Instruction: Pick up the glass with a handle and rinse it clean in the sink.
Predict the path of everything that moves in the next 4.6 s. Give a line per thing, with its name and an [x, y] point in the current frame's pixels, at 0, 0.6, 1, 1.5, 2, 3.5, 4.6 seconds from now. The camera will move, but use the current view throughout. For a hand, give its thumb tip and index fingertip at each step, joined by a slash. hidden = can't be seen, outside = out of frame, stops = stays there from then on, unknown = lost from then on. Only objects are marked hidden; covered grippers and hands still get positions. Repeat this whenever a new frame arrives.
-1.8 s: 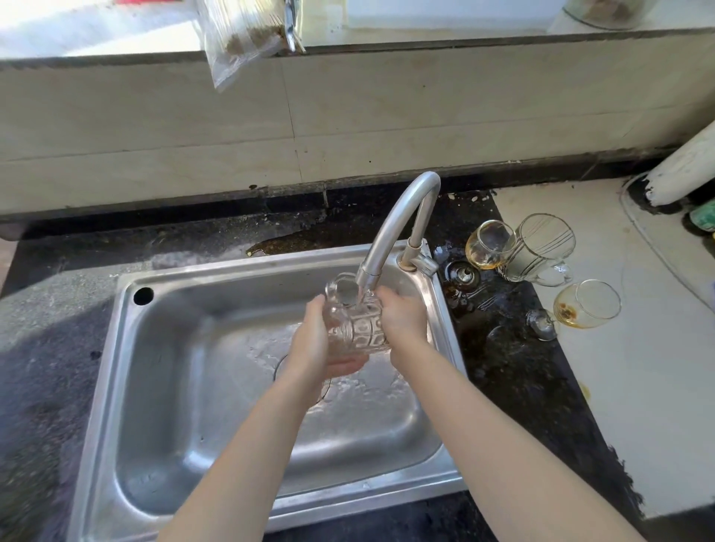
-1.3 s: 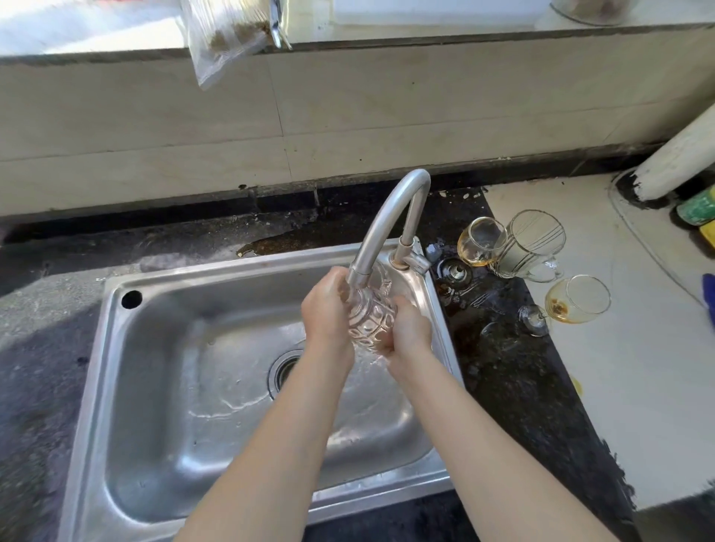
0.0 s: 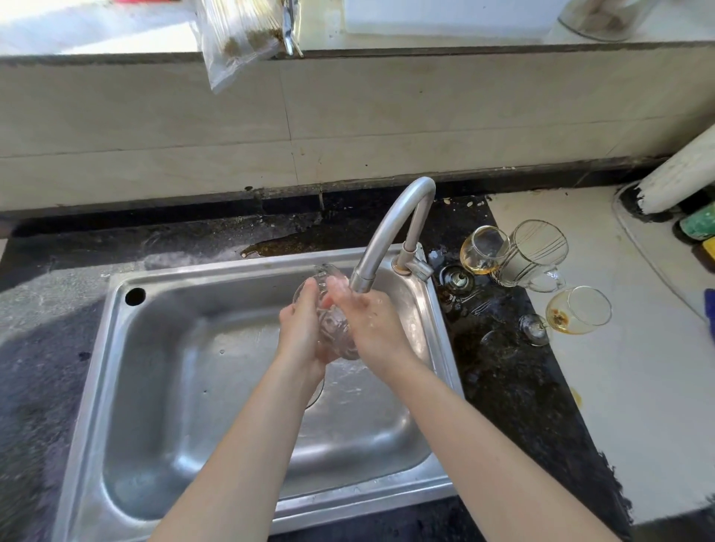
dimpled glass mug with handle: [332, 318] [348, 330] [344, 343] [328, 319] [352, 335] [346, 349] [356, 377]
left hand: [318, 277]/[326, 295] [309, 268]/[312, 316] [324, 269]/[305, 311] [322, 323]/[317, 323] [337, 305]/[340, 303] [347, 309]/[346, 321] [327, 363]/[344, 378]
right hand: [329, 280]/[319, 306] [352, 289]/[357, 290] [348, 292]/[353, 313] [320, 283]/[323, 272] [356, 293]/[358, 282] [422, 279]/[409, 268] [398, 387]/[430, 425]

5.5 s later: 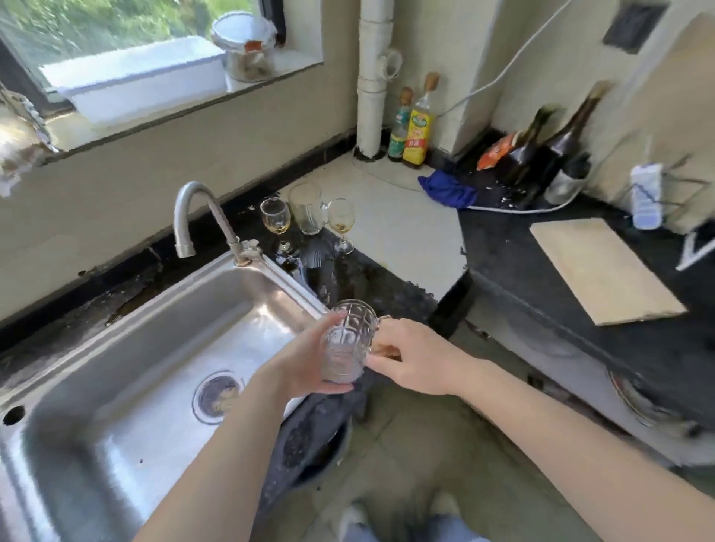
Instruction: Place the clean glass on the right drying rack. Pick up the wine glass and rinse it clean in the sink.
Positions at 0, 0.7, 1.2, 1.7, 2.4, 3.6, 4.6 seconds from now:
dimpled glass mug with handle: [349, 341] outside outside outside outside outside hidden
left hand: [348, 316]/[356, 336] outside outside outside outside outside [553, 346]/[525, 331]
right hand: [363, 355]/[387, 363] outside outside outside outside outside [603, 342]/[597, 333]

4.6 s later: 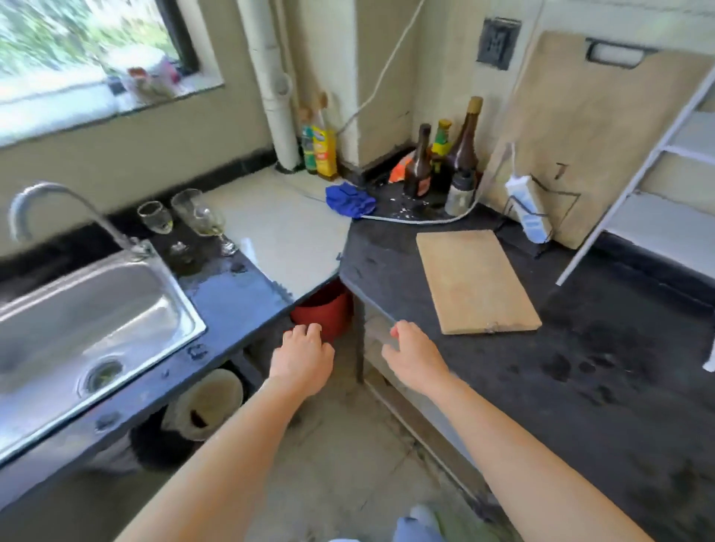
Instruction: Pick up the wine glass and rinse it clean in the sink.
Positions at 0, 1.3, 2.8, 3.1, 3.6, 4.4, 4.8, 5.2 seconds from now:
clear wine glass: [212, 229] [165, 200] [11, 257] [10, 262] outside outside outside outside
metal faucet handle: [141, 248] [141, 248] [133, 248] [125, 246] [113, 242] stops
left hand: [326, 341]/[318, 327] [190, 242]/[188, 211] [93, 292]/[61, 275] [90, 295]/[63, 281] [86, 293]/[81, 290] [52, 296]/[56, 316] [49, 299]/[60, 310] [40, 295]/[48, 294]
right hand: [385, 341]/[393, 334] [212, 223]/[202, 210] [140, 248]/[130, 250] [121, 246]/[130, 247] [40, 280]/[53, 276] [53, 275]/[57, 269] [29, 272]/[48, 271] [28, 273]/[46, 274]

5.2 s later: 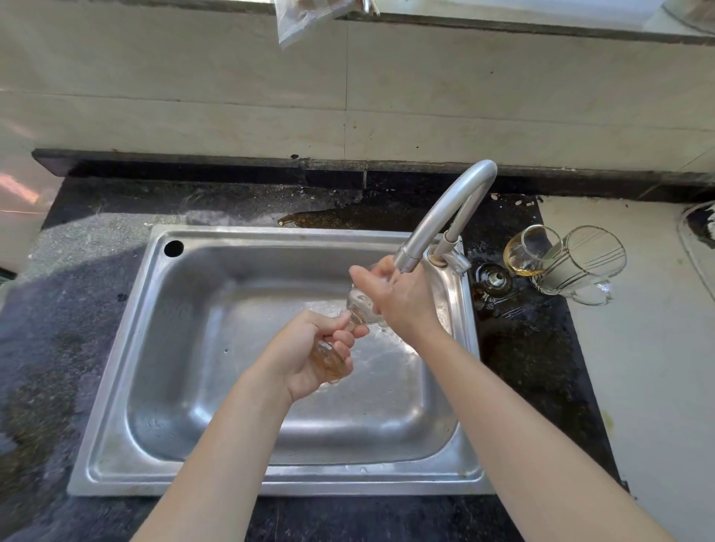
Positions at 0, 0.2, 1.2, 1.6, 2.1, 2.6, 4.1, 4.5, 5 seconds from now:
clear wine glass: [359, 313] [365, 312] [360, 305] [386, 313] [406, 312] [405, 308] [364, 306] [374, 300] [395, 299]
left hand: [354, 316]/[367, 331] [352, 318]/[365, 339] [348, 314]/[360, 333] [373, 258]/[382, 287] [399, 253]/[407, 281] [402, 259]/[394, 282] [346, 329]/[352, 336] [380, 320]/[382, 330] [392, 288]/[393, 291]
right hand: [355, 268]/[377, 292] [354, 273]/[356, 303] [355, 258]/[380, 283] [406, 294]/[401, 312] [416, 305]/[416, 316] [413, 300]/[415, 310] [369, 255]/[375, 274] [361, 282]/[376, 268] [424, 274]/[406, 303]

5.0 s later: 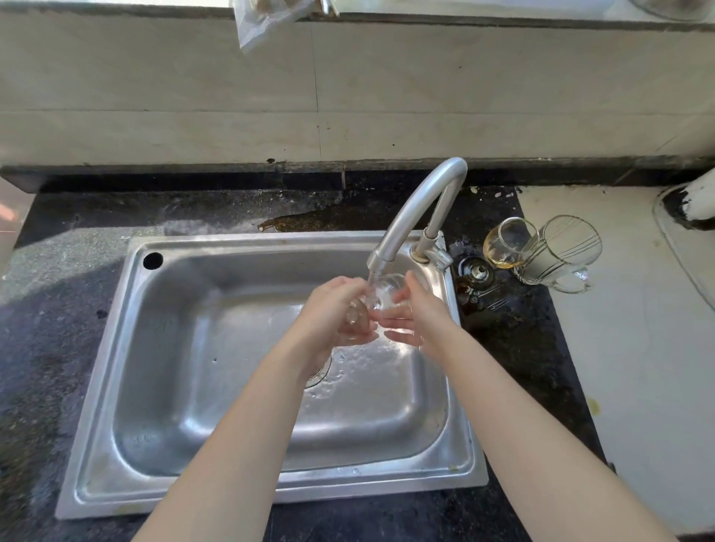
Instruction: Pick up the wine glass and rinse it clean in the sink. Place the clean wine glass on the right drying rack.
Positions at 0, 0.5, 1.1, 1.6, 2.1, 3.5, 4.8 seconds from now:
clear wine glass: [378, 300] [392, 300] [377, 298] [370, 315] [377, 339] [557, 496] hidden
left hand: [373, 289]/[374, 293] [392, 270]/[391, 284] [369, 271]/[372, 291] [360, 290]/[359, 314] [373, 302]/[370, 325] [467, 432]/[465, 417] unknown
right hand: [406, 272]/[390, 303] [430, 275]/[447, 274] [452, 258]/[448, 241] [381, 330]/[374, 280] [360, 369]/[355, 315] [538, 496]/[522, 503] unknown

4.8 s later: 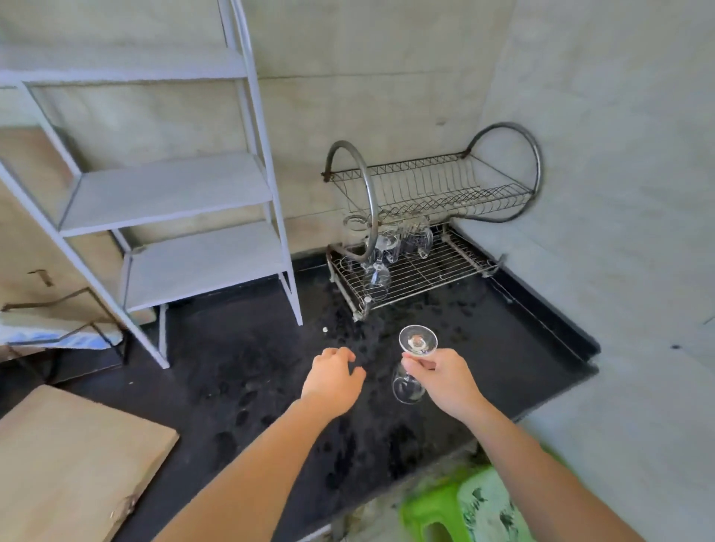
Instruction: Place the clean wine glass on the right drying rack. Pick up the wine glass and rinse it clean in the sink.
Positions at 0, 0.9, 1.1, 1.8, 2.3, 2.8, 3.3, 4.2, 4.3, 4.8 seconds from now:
clear wine glass: [412, 365] [407, 259] [405, 259] [406, 261] [406, 261] hidden hidden hidden hidden hidden
left hand: [358, 364]/[351, 354] [367, 302]/[364, 292] [362, 305]/[360, 294] [368, 300]/[359, 290] [199, 442]/[187, 429] outside unknown
right hand: [405, 359]/[411, 373] [403, 253]/[401, 261] [401, 256]/[405, 270] [406, 275]/[408, 273] [246, 400]/[245, 397] outside unknown

